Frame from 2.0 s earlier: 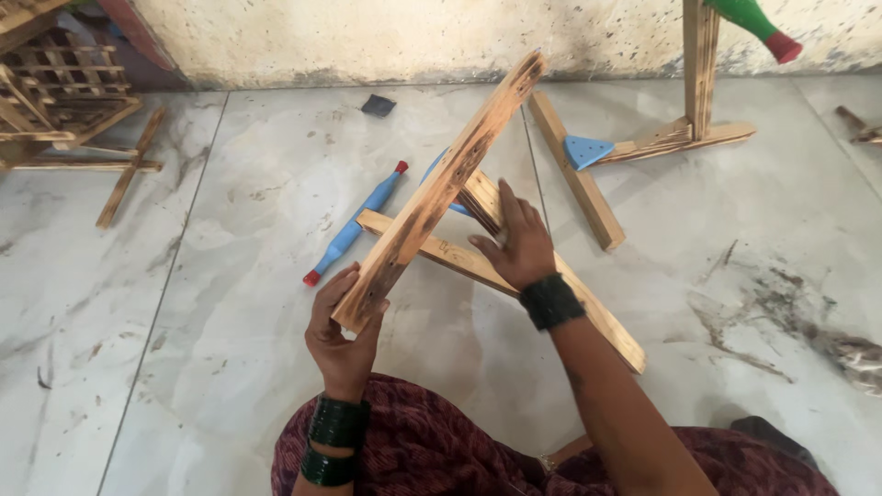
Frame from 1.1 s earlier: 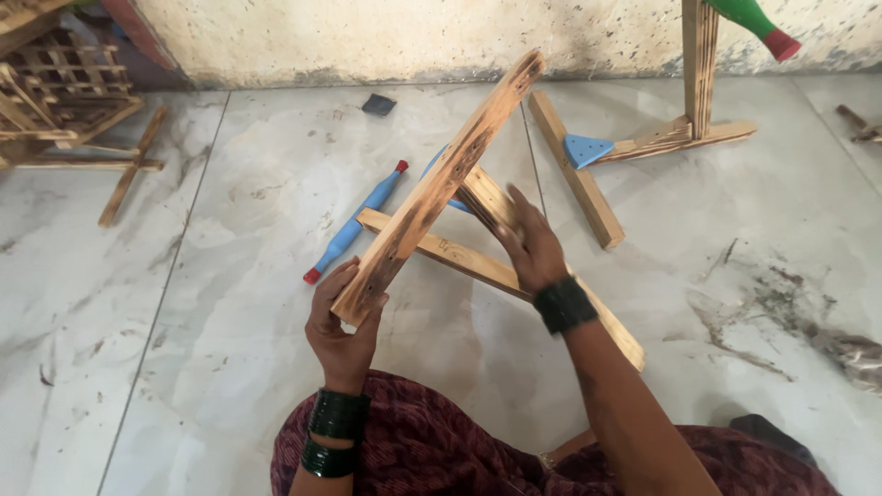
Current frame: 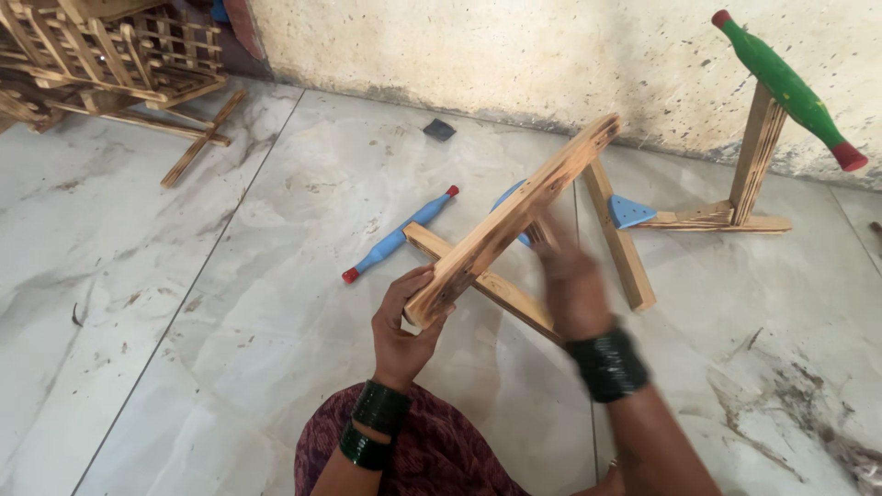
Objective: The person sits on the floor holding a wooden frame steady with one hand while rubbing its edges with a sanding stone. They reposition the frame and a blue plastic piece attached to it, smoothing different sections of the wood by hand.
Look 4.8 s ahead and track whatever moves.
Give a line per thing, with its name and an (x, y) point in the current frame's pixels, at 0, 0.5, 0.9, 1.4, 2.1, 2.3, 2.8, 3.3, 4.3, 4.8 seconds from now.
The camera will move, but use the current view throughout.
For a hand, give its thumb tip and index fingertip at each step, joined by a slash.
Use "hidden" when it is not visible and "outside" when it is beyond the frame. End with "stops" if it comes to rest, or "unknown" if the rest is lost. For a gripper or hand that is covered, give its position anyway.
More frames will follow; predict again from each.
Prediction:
wooden frame with blue handle: (517, 255) (510, 263) (525, 245) (530, 247) (530, 242) (524, 245) (540, 250) (535, 252) (551, 278) (586, 317)
grey sanding stone: hidden (492, 215) (548, 140) (467, 269) (574, 119) (539, 164) (510, 208) hidden hidden hidden
left hand: (452, 310)/(431, 277) (456, 313)/(435, 277) (458, 308)/(437, 272) (454, 314)/(435, 277) (450, 314)/(428, 281) (452, 312)/(430, 280) (440, 310)/(423, 275) (439, 306)/(422, 272) (467, 324)/(457, 279) (460, 319)/(472, 309)
right hand: (544, 254)/(544, 218) (468, 204)/(464, 190) (529, 128)/(533, 131) (446, 257)/(436, 242) (562, 113)/(565, 112) (534, 158)/(531, 144) (495, 195)/(496, 165) (554, 277)/(576, 246) (573, 307)/(598, 259) (596, 309)/(605, 279)

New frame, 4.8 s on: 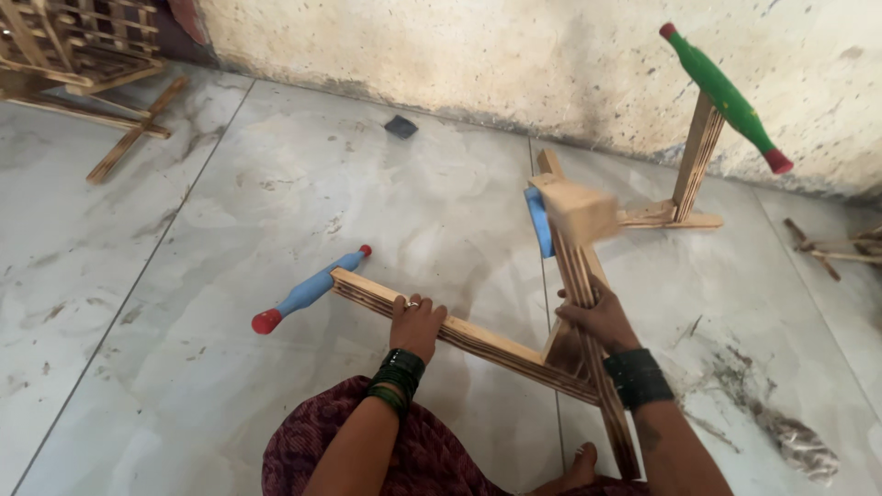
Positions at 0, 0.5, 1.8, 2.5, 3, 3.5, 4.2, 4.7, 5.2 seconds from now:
wooden frame with blue handle: (551, 317) (543, 316) (574, 322) (576, 319) (574, 316) (577, 323) (579, 326) (598, 323) (589, 323)
grey sanding stone: hidden hidden (539, 372) (545, 371) (560, 375) (574, 379) (447, 387) (453, 386) (459, 385)
left hand: (428, 324)/(441, 314) (434, 339)/(441, 338) (446, 374)/(457, 340) (446, 372)/(444, 351) (441, 372)/(437, 353) (438, 376)/(434, 355) (443, 368)/(443, 354) (497, 388)/(516, 375) (465, 421)/(482, 417)
right hand: (561, 309)/(568, 280) (554, 305)/(562, 276) (549, 386)/(545, 347) (550, 377)/(565, 340) (559, 383)/(574, 343) (574, 400)/(602, 361) (457, 400)/(463, 356) (507, 380)/(520, 343) (466, 388)/(462, 342)

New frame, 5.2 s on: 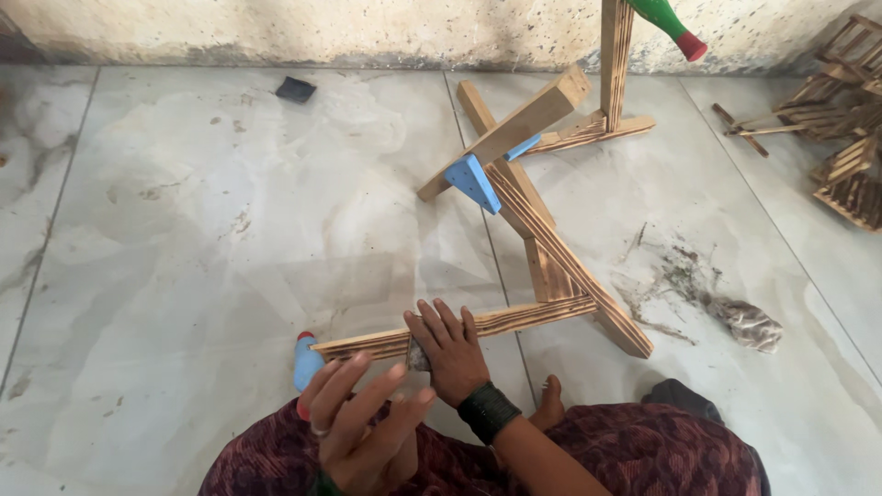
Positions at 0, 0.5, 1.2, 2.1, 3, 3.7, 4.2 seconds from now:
grey sanding stone: (418, 354) (454, 330) (489, 327) (485, 311) (491, 306) hidden hidden
left hand: (410, 407)/(425, 400) (346, 384)/(351, 352) (338, 344)/(333, 345) (326, 342)/(327, 337) (333, 336)/(341, 334) stops
right hand: (426, 355)/(411, 311) (458, 344)/(450, 289) (485, 337)/(492, 285) (487, 304)/(485, 287) (493, 304)/(492, 286) (342, 337)/(346, 331) (340, 318)/(351, 328)

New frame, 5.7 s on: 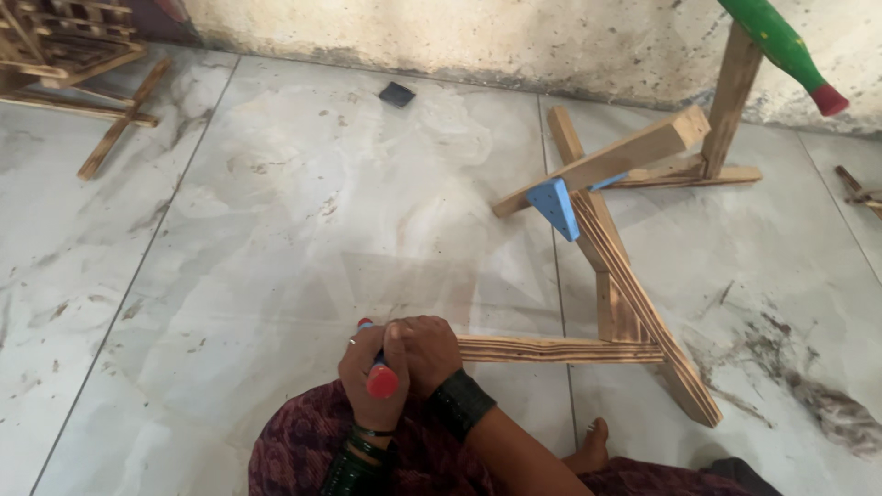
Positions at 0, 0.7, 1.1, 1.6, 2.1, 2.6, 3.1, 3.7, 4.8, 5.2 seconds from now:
grey sanding stone: hidden hidden hidden hidden (449, 341) hidden hidden (489, 352) (577, 364) (626, 356)
left hand: (394, 327)/(403, 332) (378, 324)/(386, 333) (382, 327)/(392, 338) (381, 331)/(391, 341) (375, 329)/(385, 339) (377, 331)/(386, 343) (377, 333)/(385, 345) (367, 329)/(374, 341) (357, 329)/(367, 342) (358, 329)/(367, 342)
right hand: (390, 348)/(397, 344) (394, 327)/(400, 338) (566, 335)/(560, 337) (467, 351)/(469, 330) (395, 355)/(403, 335) (547, 336)/(547, 332) (479, 348)/(486, 329) (446, 372)/(450, 329) (586, 379)/(582, 347) (627, 376)/(629, 344)

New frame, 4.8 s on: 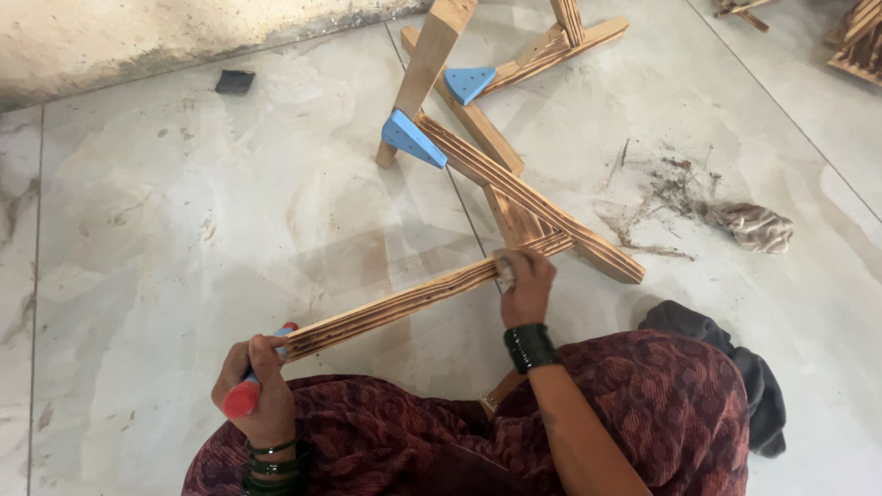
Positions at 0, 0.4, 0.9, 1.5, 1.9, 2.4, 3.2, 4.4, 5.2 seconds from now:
grey sanding stone: (504, 273) (552, 245) (570, 222) (580, 213) hidden hidden hidden hidden hidden
left hand: (256, 336)/(278, 343) (258, 335)/(278, 342) (257, 334)/(276, 341) (248, 342)/(270, 348) (251, 339)/(276, 345) (258, 338)/(278, 345) (264, 336)/(281, 343) (273, 332)/(287, 339) (275, 330)/(292, 338)
right hand: (519, 283)/(503, 255) (559, 263)/(551, 233) (572, 230)/(566, 212) (581, 224)/(582, 218) (568, 220)/(572, 205) (602, 232)/(611, 219) (532, 235)/(531, 215) (545, 227)/(521, 225) (542, 250)/(533, 215)

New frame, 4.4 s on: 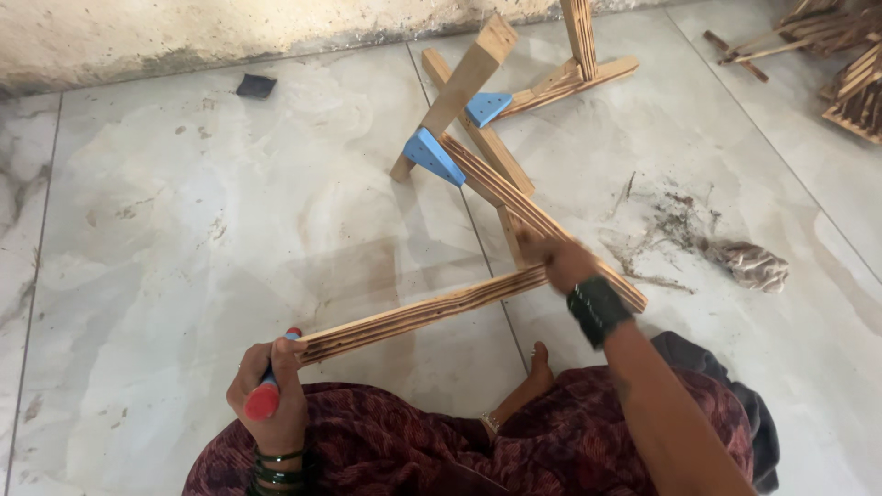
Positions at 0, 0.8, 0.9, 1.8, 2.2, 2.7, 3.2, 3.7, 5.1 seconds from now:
wooden frame with blue handle: (503, 223) (504, 223) (503, 223) (503, 225) (504, 224) (503, 223) (503, 223) (502, 221) (482, 227)
grey sanding stone: hidden hidden (498, 288) (513, 326) (522, 297) (340, 364) (498, 305) (448, 325) (379, 325)
left hand: (283, 338)/(295, 346) (286, 337)/(300, 346) (284, 337)/(299, 346) (279, 335)/(294, 342) (277, 334)/(293, 340) (273, 333)/(290, 341) (284, 334)/(298, 341) (288, 332)/(300, 340) (283, 383)/(267, 304)
right hand: (550, 252)/(527, 249) (547, 274)/(540, 240) (512, 298)/(502, 278) (514, 324)/(515, 313) (515, 295)/(520, 277) (357, 360)/(350, 356) (488, 300)/(490, 286) (445, 334)/(441, 330) (379, 325)/(387, 303)

